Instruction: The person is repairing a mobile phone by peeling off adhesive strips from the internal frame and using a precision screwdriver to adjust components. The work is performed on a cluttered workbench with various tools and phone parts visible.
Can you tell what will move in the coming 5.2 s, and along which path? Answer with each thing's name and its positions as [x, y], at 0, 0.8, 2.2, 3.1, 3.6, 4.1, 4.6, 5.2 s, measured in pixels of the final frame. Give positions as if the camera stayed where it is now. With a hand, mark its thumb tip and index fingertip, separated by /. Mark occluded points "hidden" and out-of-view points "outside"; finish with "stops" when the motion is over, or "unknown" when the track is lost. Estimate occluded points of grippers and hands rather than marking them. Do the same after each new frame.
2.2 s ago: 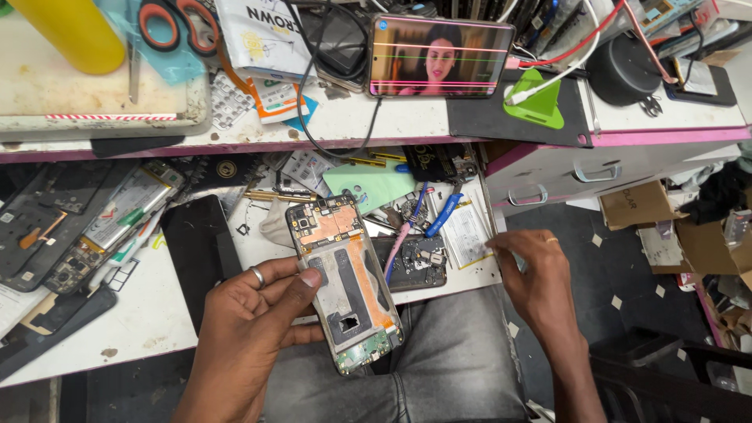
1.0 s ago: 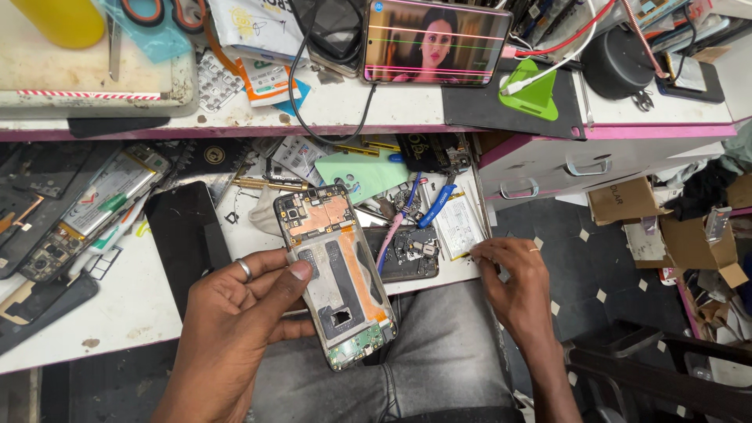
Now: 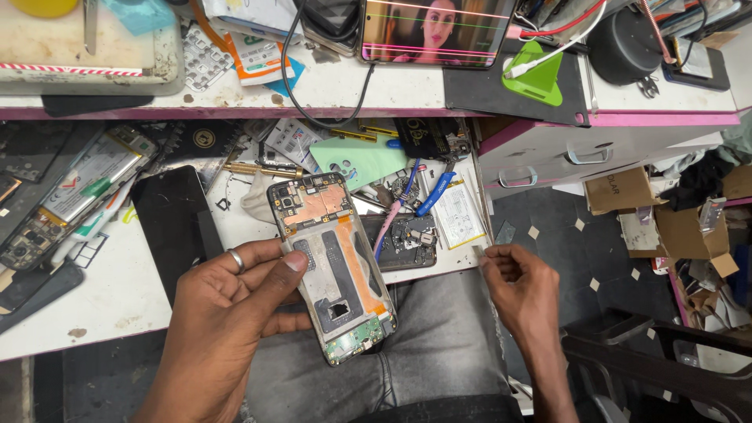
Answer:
opened phone frame with copper shield: [330, 268] [331, 269] [345, 274] [349, 273] [363, 274] [358, 282] [359, 285] [363, 286]
left hand: [298, 261]/[303, 259] [298, 262]/[305, 259] [314, 262]/[321, 260] [317, 263]/[322, 256] [320, 268]/[328, 259] [309, 265]/[323, 267] [312, 270]/[321, 268] [313, 275]/[322, 268]
right hand: [483, 261]/[485, 251] [483, 277]/[481, 265] [479, 281]/[482, 277] [428, 269]/[436, 238] [392, 292]/[377, 271] [373, 307]/[371, 279] [372, 311]/[374, 281] [375, 307]/[381, 279]

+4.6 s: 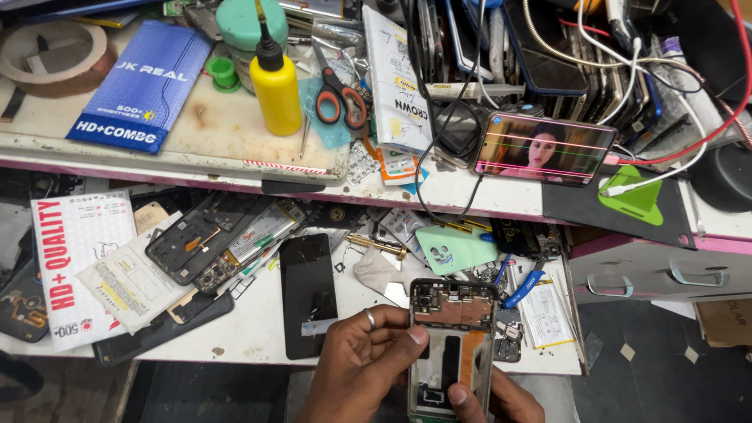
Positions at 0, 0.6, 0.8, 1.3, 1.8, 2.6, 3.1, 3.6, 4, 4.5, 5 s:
opened phone frame with copper shield: [451, 355] [455, 357] [455, 357] [455, 359] [458, 361] [446, 356] [437, 356] [428, 360] stops
left hand: [423, 330]/[426, 331] [425, 335]/[428, 331] [424, 334]/[428, 330] [423, 334]/[427, 332] [422, 335]/[428, 329] [416, 332]/[420, 329] [418, 331]/[411, 329] [408, 334]/[410, 333] stops
right hand: [457, 385]/[458, 356] [460, 382]/[465, 356] [459, 384]/[467, 355] [458, 387]/[468, 356] [460, 387]/[468, 360] [441, 392]/[452, 362] [433, 397]/[445, 373] [431, 401]/[446, 384] [431, 407]/[447, 396] stops

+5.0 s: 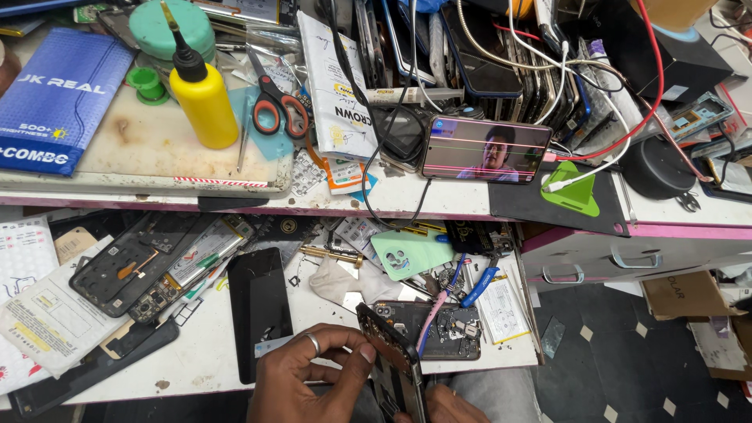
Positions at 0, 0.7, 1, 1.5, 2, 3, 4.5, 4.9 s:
opened phone frame with copper shield: [392, 371] [392, 374] [399, 371] [400, 369] [403, 364] [400, 364] [344, 379] [335, 373]
left hand: [371, 346]/[369, 341] [369, 350]/[364, 348] [368, 350]/[360, 346] [366, 343]/[361, 339] [363, 335]/[350, 333] [368, 337]/[356, 336] [338, 309]/[365, 330] [330, 303]/[359, 314]
right hand: [398, 413]/[417, 400] [394, 412]/[411, 391] [401, 402]/[408, 372] [401, 400]/[411, 366] [405, 393]/[411, 366] [404, 389]/[407, 362] [589, 241]/[578, 211] [588, 267]/[577, 232]

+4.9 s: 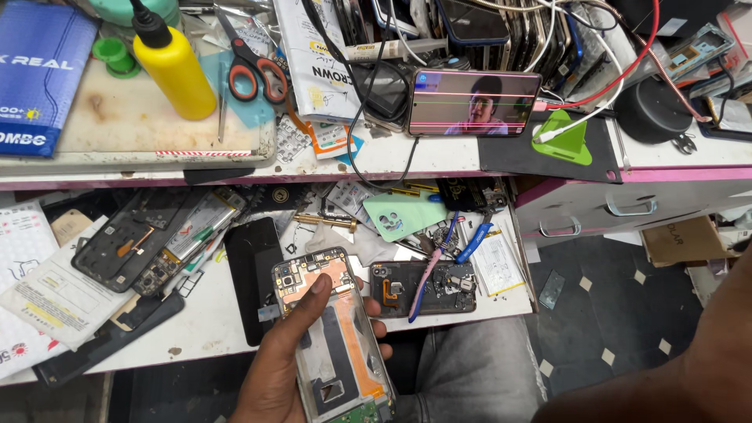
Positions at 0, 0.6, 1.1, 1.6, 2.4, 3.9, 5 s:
opened phone frame with copper shield: [333, 341] [342, 342] [360, 357] [374, 369] [390, 378] [345, 336] [345, 333]
left hand: [322, 273]/[354, 283] [329, 283]/[355, 284] [320, 287]/[393, 297] [308, 297]/[412, 305] [320, 319]/[407, 318] [300, 268]/[361, 272] [310, 259]/[360, 278]
right hand: [578, 217]/[569, 182] [576, 179]/[569, 140] [551, 227]/[547, 184] [469, 357]/[468, 339] [425, 362]/[427, 329] [505, 260]/[508, 259] [478, 214]/[475, 215]

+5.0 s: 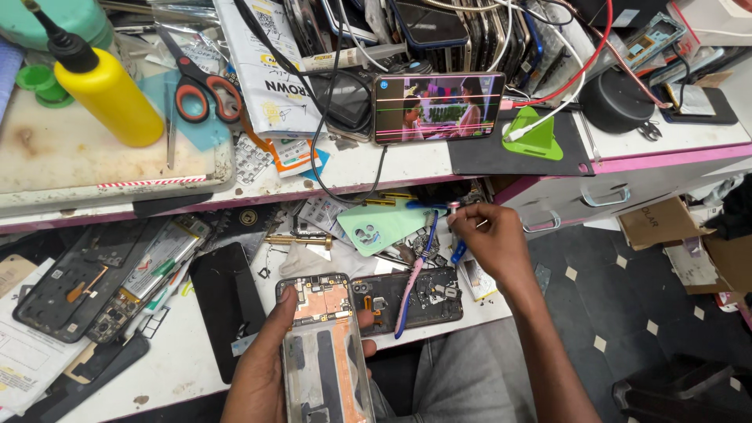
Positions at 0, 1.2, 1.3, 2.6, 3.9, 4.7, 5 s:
opened phone frame with copper shield: [325, 358] [340, 379] [337, 382] [319, 384] [362, 380] [365, 407] [371, 409]
silver precision screwdriver with red cap: [454, 215] [511, 279] [495, 287] [495, 345] [516, 352] [499, 387] [496, 387]
left hand: [282, 285]/[338, 297] [264, 309]/[379, 314] [262, 309]/[378, 314] [260, 314]/[367, 322] [319, 295]/[404, 320] [318, 323]/[404, 342] [326, 324]/[408, 342]
right hand: [456, 218]/[453, 219] [519, 290]/[531, 279] [500, 301]/[517, 287] [475, 382]/[476, 353] [570, 337]/[548, 325] [516, 393]/[511, 400] [508, 388]/[509, 382]

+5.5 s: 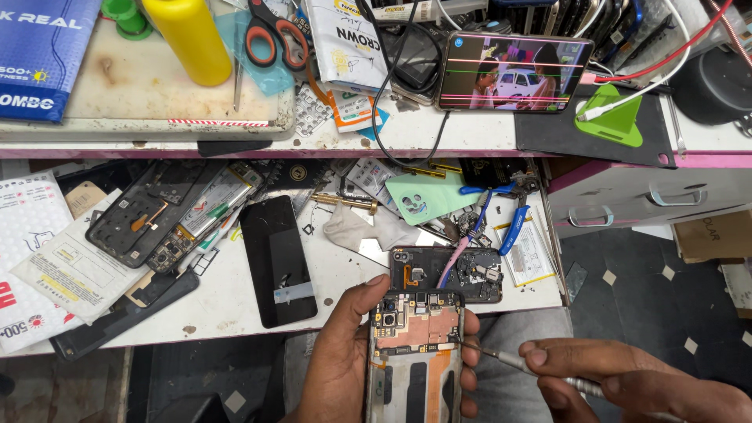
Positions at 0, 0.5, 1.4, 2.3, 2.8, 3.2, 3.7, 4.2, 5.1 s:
opened phone frame with copper shield: [415, 368] [417, 362] [398, 346] [403, 353] stops
silver precision screwdriver with red cap: [538, 369] [542, 373] [504, 344] [512, 351] [523, 352] stops
left hand: [377, 279]/[468, 319] [381, 280]/[461, 306] [365, 263]/[431, 300] [371, 268]/[424, 285] [374, 270]/[445, 306] [374, 265]/[447, 301] [367, 267]/[448, 302] [370, 267]/[448, 300] [372, 264]/[441, 307]
right hand: [555, 365]/[590, 359] [533, 388]/[553, 361] [500, 344]/[516, 350] [516, 343]/[524, 337] [519, 347]/[532, 339] [516, 348]/[537, 330] [521, 346]/[545, 325] [517, 335]/[553, 307] [522, 339]/[541, 333]

